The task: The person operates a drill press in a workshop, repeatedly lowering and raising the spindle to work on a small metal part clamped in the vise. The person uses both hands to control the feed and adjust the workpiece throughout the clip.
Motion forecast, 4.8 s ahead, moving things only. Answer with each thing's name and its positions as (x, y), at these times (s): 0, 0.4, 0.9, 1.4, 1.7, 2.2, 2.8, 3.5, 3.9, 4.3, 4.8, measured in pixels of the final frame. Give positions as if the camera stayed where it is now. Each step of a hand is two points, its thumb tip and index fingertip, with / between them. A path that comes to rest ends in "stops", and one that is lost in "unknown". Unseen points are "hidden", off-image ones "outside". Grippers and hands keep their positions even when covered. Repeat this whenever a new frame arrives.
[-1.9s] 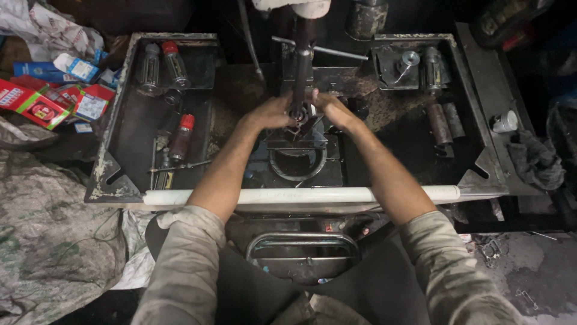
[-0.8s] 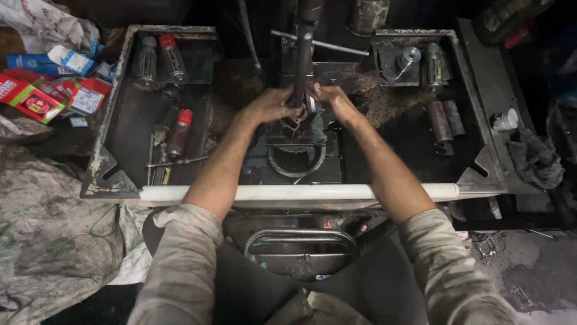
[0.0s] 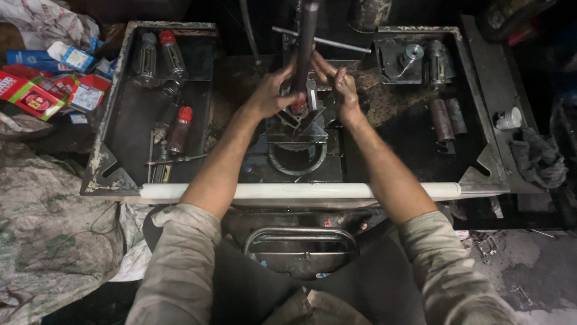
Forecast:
dark metal spindle shaft: (305, 45) (304, 55) (303, 68) (304, 45) (305, 56) (303, 70) (306, 46) (304, 69) (304, 54) (306, 54) (304, 69)
left hand: (307, 98)/(300, 55) (304, 113)/(308, 76) (299, 123)/(304, 95) (305, 98)/(298, 52) (303, 110)/(301, 70) (301, 118)/(303, 85) (305, 85)/(299, 49) (293, 74)/(297, 65) (274, 72)/(293, 38) (283, 71)/(293, 40) (293, 79)/(298, 61)
right hand: (346, 69)/(314, 56) (329, 75)/(309, 73) (317, 84)/(304, 85) (339, 72)/(313, 53) (325, 73)/(310, 69) (311, 88)/(303, 97) (335, 76)/(316, 53) (312, 84)/(306, 78) (322, 81)/(314, 52) (317, 81)/(314, 60) (309, 87)/(309, 76)

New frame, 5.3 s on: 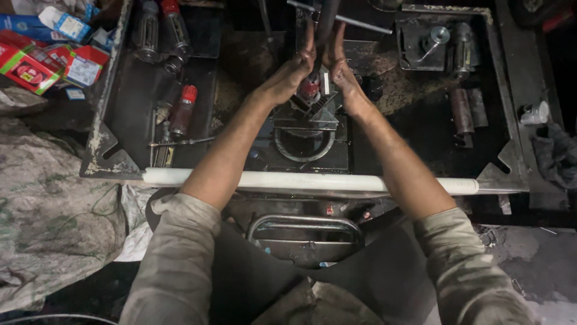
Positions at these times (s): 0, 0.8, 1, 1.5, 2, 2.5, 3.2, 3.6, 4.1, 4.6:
dark metal spindle shaft: (324, 29) (319, 50) (321, 43) (328, 25) (321, 45) (324, 32) (322, 40) (321, 47) (325, 26) (320, 42)
left hand: (300, 60)/(305, 19) (311, 52)/(307, 29) (303, 55)/(304, 27) (305, 67)/(308, 23) (314, 54)/(308, 24) (304, 65)/(304, 25) (314, 47)/(309, 28) (308, 53)/(304, 27) (309, 62)/(304, 26) (313, 38)/(309, 31)
right hand: (346, 74)/(343, 25) (337, 62)/(338, 32) (343, 65)/(339, 31) (347, 77)/(344, 30) (328, 64)/(341, 32) (333, 70)/(340, 32) (329, 57)/(340, 24) (340, 61)/(340, 30) (336, 67)/(342, 27) (334, 55)/(341, 26)

